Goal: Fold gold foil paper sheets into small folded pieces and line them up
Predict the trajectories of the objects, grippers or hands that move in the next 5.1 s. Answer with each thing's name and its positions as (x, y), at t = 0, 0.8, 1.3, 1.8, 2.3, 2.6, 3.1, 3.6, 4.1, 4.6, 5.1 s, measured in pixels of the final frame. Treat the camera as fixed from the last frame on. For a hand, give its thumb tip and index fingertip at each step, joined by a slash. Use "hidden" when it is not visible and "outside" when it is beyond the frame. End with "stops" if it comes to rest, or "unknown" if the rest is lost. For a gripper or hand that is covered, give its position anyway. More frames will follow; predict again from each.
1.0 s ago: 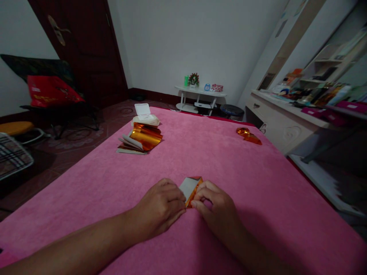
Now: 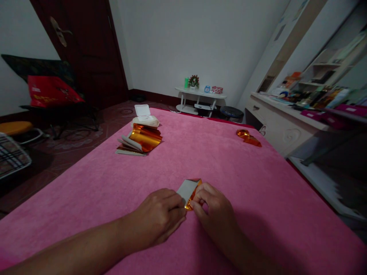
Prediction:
right hand: (197, 200)/(199, 208) (199, 202)/(199, 208) (196, 211)/(187, 201) (198, 246)/(200, 220) (200, 209)/(196, 216) (198, 207)/(192, 209) (189, 207)/(185, 210) (190, 207)/(188, 212) (202, 201)/(196, 203) (204, 204)/(201, 211) (203, 207)/(199, 204)

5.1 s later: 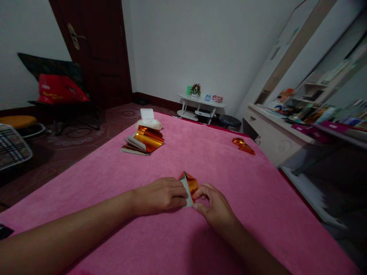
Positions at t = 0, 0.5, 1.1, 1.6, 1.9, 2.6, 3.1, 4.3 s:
left hand: (186, 204)/(184, 205) (188, 201)/(191, 202) (187, 194)/(187, 198) (187, 195)/(185, 196) (188, 196)/(184, 195) (192, 195)/(196, 197) (190, 194)/(194, 196) (191, 195)/(190, 197)
right hand: (198, 204)/(195, 201) (199, 201)/(193, 202) (199, 203)/(194, 201) (199, 203)/(194, 201) (198, 202)/(194, 201) (198, 202)/(193, 202) (197, 200)/(188, 200) (203, 222)/(189, 213)

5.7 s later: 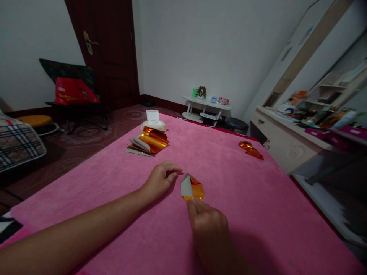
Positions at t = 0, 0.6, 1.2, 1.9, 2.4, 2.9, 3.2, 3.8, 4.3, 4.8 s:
gold foil paper sheet: (192, 189) (192, 188) (198, 190) (199, 190) (198, 185) stops
left hand: (177, 174)/(184, 172) (179, 182)/(191, 183) (189, 200)/(195, 200) (191, 198)/(197, 197) (190, 190)/(190, 195) (189, 183)/(186, 186) (190, 183)/(185, 185) (193, 186)/(187, 181) (198, 183)/(193, 181) (204, 187)/(201, 189)
right hand: (196, 206)/(189, 208) (197, 205)/(189, 202) (211, 198)/(202, 197) (210, 195)/(204, 194) (209, 190)/(206, 193) (209, 187)/(209, 191) (209, 186)/(210, 191) (204, 187)/(207, 188) (207, 184)/(208, 185) (206, 184)/(203, 187)

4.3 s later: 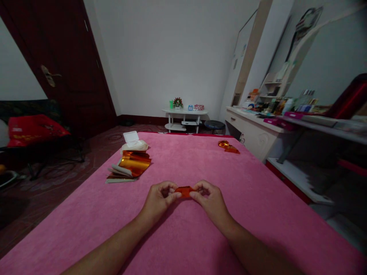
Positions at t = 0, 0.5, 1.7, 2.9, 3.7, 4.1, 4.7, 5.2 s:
gold foil paper sheet: (185, 192) (183, 194) (183, 205) (186, 190) (187, 189) (185, 197) (183, 198) (180, 199)
left hand: (182, 194)/(179, 194) (188, 197)/(187, 199) (184, 197)/(184, 205) (181, 191)/(177, 194) (167, 180)/(167, 195) (181, 198)/(186, 195) (178, 191)/(177, 200) (179, 190)/(178, 200)
right hand: (192, 193)/(193, 193) (190, 194)/(189, 197) (188, 199)/(187, 208) (195, 190)/(196, 200) (197, 187)/(201, 203) (196, 187)/(197, 204) (189, 198)/(190, 206) (187, 204)/(184, 209)

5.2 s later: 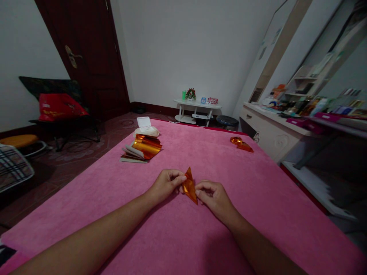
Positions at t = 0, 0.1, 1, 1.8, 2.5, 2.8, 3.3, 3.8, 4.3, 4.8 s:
gold foil paper sheet: (190, 186) (190, 188) (190, 189) (196, 203) (188, 190) (188, 190) (189, 199) (194, 181) (193, 185) (192, 184)
left hand: (189, 177)/(187, 186) (190, 179)/(188, 188) (191, 180)/(189, 189) (193, 193)/(190, 201) (190, 176)/(183, 187) (190, 175)/(185, 187) (193, 183)/(187, 193) (193, 184)/(197, 181) (186, 181)/(186, 180) (183, 180)/(180, 184)
right hand: (196, 191)/(193, 195) (196, 190)/(193, 195) (200, 195)/(191, 193) (199, 182)/(195, 180) (191, 196)/(195, 168) (191, 196)/(194, 169) (196, 189)/(193, 175) (204, 182)/(207, 187) (203, 185)/(206, 193) (204, 184)/(207, 194)

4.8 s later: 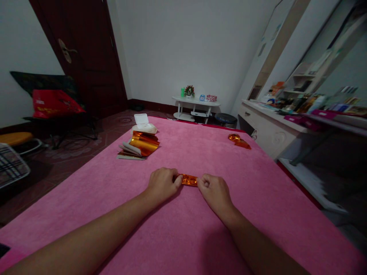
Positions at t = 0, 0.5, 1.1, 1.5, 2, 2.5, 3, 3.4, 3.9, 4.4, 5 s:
gold foil paper sheet: (190, 180) (190, 181) (191, 180) (192, 180) (194, 181) (194, 180) (192, 180) (190, 179) (196, 181) (189, 179) (202, 164)
left hand: (181, 176)/(177, 180) (182, 176)/(177, 183) (185, 174)/(178, 182) (185, 174)/(179, 183) (190, 180)/(184, 187) (188, 178)/(183, 186) (186, 174)/(183, 185) (183, 167)/(180, 183) (190, 175)/(185, 189) (182, 167)/(180, 184) (181, 163)/(179, 178)
right hand: (201, 180)/(204, 190) (201, 181)/(205, 191) (198, 177)/(201, 189) (200, 176)/(201, 187) (202, 172)/(204, 185) (202, 173)/(203, 186) (201, 174)/(201, 187) (199, 175)/(198, 189) (203, 172)/(202, 186) (197, 175)/(198, 190) (211, 168)/(206, 178)

